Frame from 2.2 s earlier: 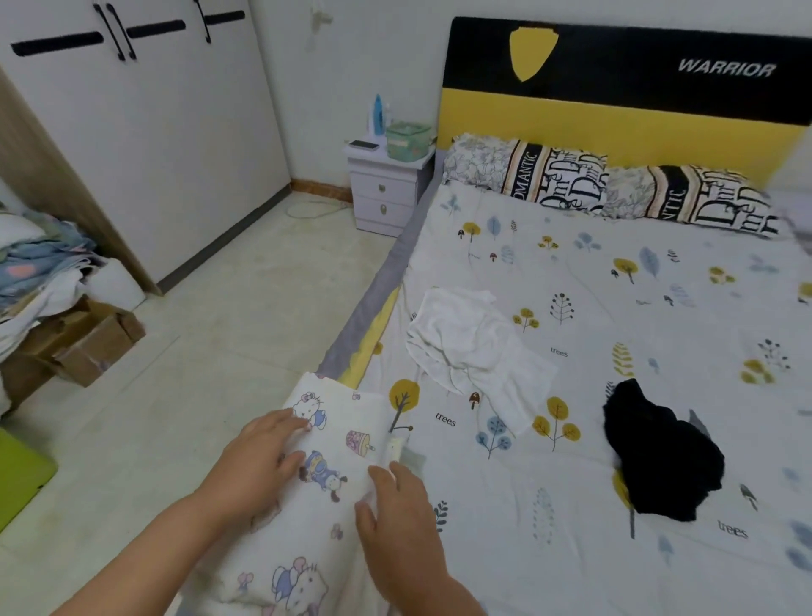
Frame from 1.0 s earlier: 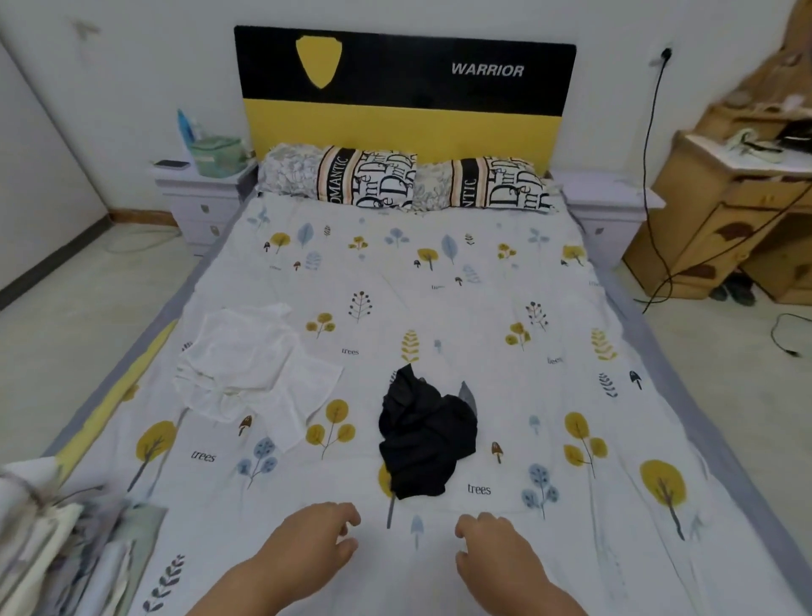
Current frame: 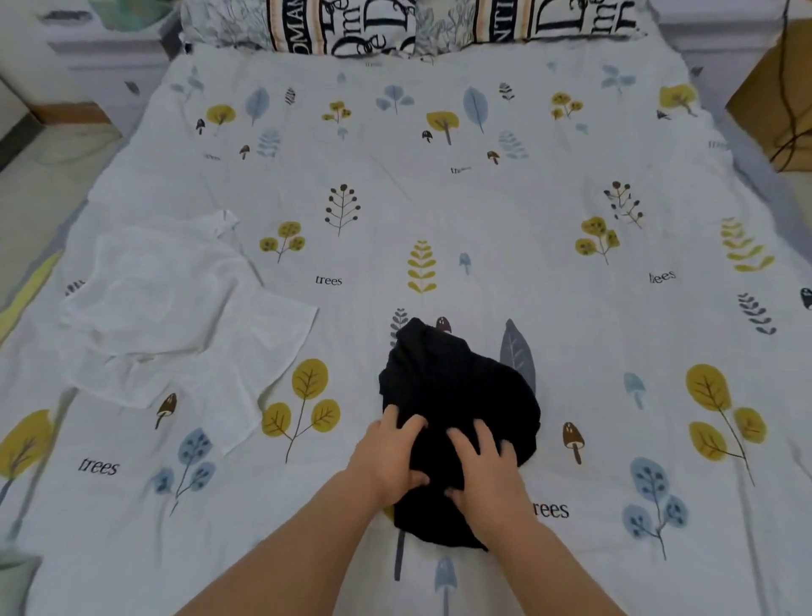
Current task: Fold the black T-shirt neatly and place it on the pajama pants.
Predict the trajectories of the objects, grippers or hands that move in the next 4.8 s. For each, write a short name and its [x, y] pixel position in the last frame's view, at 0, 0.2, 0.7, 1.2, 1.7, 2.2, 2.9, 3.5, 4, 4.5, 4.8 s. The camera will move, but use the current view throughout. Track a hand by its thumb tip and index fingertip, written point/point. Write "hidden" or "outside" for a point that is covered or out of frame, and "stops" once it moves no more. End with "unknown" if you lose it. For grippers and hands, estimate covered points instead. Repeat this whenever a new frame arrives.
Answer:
black T-shirt: [454, 413] [447, 443] [416, 490] hidden hidden hidden hidden hidden hidden hidden hidden
left hand: [426, 473]/[423, 418] [417, 492]/[406, 477] [320, 342]/[280, 389] unknown
right hand: [444, 475]/[445, 415] [450, 515]/[440, 474] [532, 521]/[517, 481] unknown

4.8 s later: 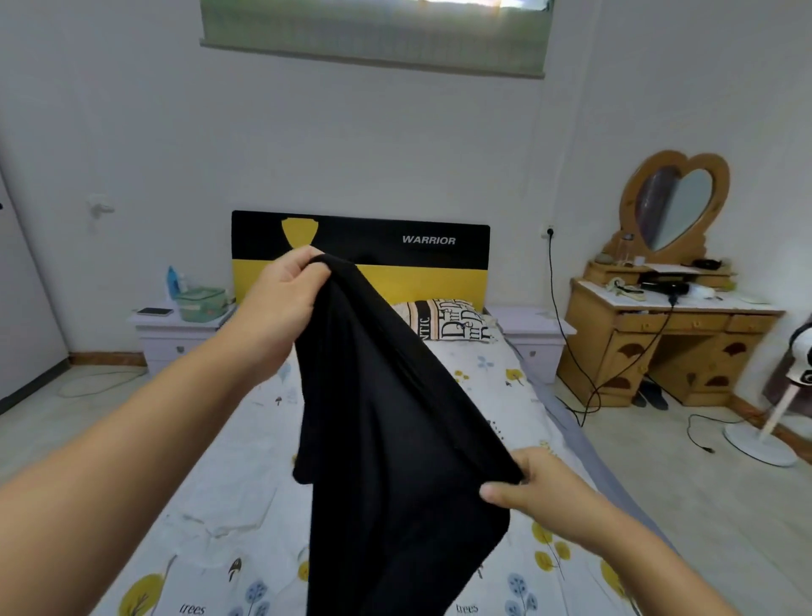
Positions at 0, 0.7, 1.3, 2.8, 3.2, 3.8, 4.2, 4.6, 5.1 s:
black T-shirt: [387, 457] [410, 511] [429, 595] [397, 614] [402, 613] [403, 600] [405, 615] outside [385, 610]
left hand: [329, 265]/[350, 270] [268, 329]/[271, 347] [315, 452]/[317, 469] [327, 556]/[319, 559] [384, 561]/[389, 536] [429, 532]/[429, 537] [410, 538]/[408, 523] [420, 570]/[423, 541] [313, 551]/[304, 551]
right hand: [479, 493]/[470, 492] [567, 415]/[598, 437] [517, 471]/[545, 488] [466, 541]/[473, 547] [476, 560]/[481, 563] [411, 566]/[410, 551] [445, 568]/[451, 556] [423, 574]/[430, 544] [408, 574]/[410, 549]

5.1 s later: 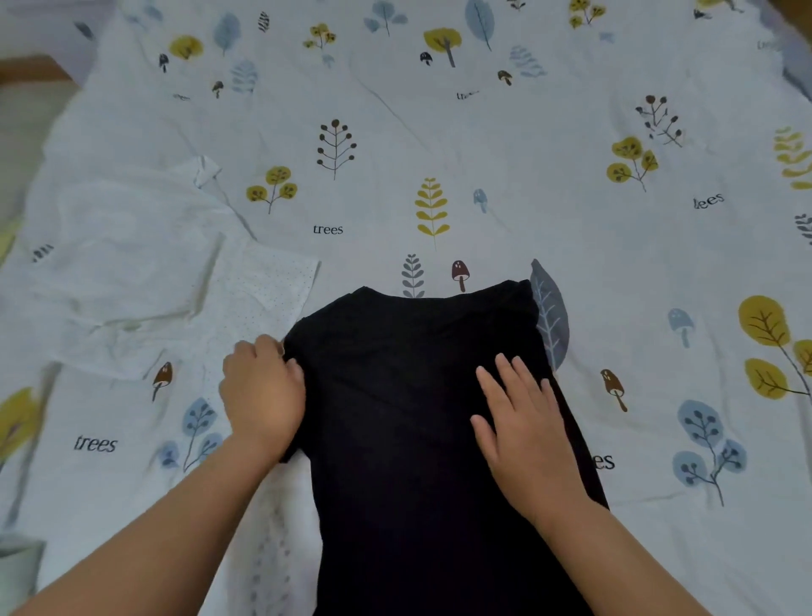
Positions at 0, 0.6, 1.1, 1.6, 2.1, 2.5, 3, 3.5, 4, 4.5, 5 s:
black T-shirt: [425, 464] [423, 478] [426, 480] [435, 475] [440, 490] [456, 532] outside outside outside [470, 613] outside
left hand: [285, 362]/[270, 359] [349, 362]/[342, 372] [362, 346]/[344, 345] [314, 339]/[304, 330] [389, 385]/[368, 335] [358, 542]/[308, 491] outside outside outside outside outside
right hand: [471, 409]/[477, 362] [473, 418]/[471, 383] [427, 380]/[450, 346] [430, 376]/[437, 341] [468, 382]/[492, 336] [558, 559]/[601, 492] outside outside outside outside outside

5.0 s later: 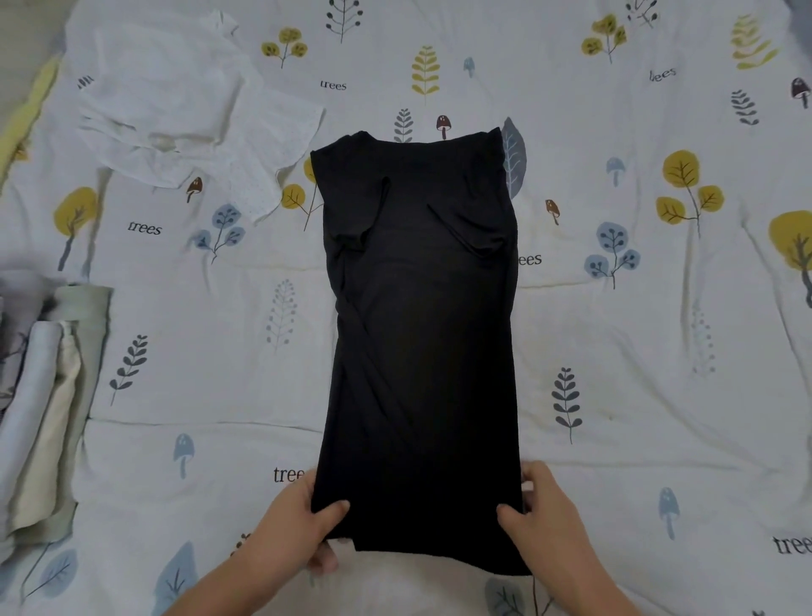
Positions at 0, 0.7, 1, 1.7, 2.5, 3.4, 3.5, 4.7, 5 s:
black T-shirt: [421, 349] [424, 350] [422, 338] [420, 260] [421, 214] [417, 226] [415, 226] [404, 228] [413, 213]
left hand: [341, 501]/[351, 485] [368, 497]/[350, 460] [357, 465]/[356, 416] [333, 265]/[329, 254] [354, 143]/[349, 138] [357, 252]/[351, 230] [336, 245]/[320, 237] [310, 246]/[318, 242] [313, 176]/[296, 164]
right hand: [496, 511]/[497, 484] [503, 515]/[514, 480] [503, 466]/[491, 468] [497, 273]/[487, 264] [501, 135]/[499, 129] [460, 264]/[469, 243] [492, 262]/[508, 235] [513, 247]/[510, 249] [505, 174]/[531, 153]

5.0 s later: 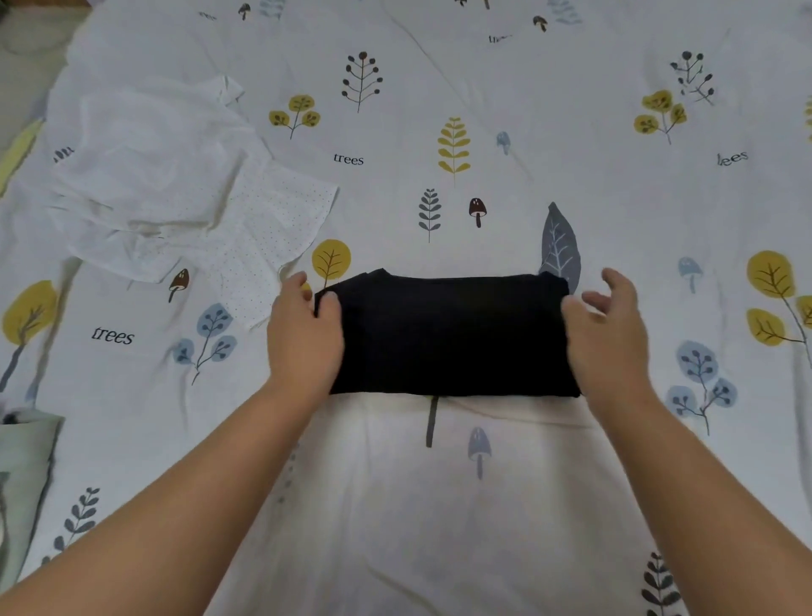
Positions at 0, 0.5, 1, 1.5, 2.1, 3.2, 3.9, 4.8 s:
black T-shirt: [450, 337] [451, 340] [458, 352] [435, 369] [289, 402] outside outside [13, 459]
left hand: [325, 289]/[304, 269] [360, 318]/[313, 299] [376, 333]/[361, 321] [221, 377]/[172, 338] unknown
right hand: [571, 295]/[601, 265] [525, 326]/[569, 310] [518, 343]/[537, 336] [609, 384]/[671, 350] unknown

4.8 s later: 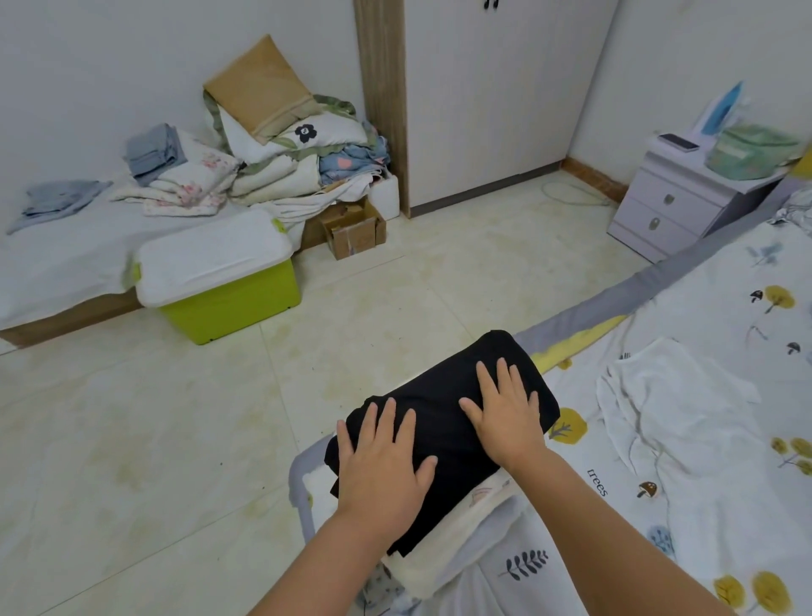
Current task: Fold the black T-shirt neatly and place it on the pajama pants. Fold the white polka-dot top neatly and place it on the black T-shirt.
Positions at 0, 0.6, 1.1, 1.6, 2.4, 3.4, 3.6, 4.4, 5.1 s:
black T-shirt: [441, 432] [453, 407] [414, 373] stops
white polka-dot top: [691, 438] [691, 438] [691, 438] [691, 438] [691, 437] outside outside hidden hidden
left hand: [430, 444]/[409, 397] [444, 452]/[444, 428] [639, 607]/[642, 569] outside [659, 452]/[679, 413] outside outside unknown
right hand: [462, 392]/[481, 358] [503, 457]/[508, 441] outside outside [673, 527]/[718, 490] outside outside unknown

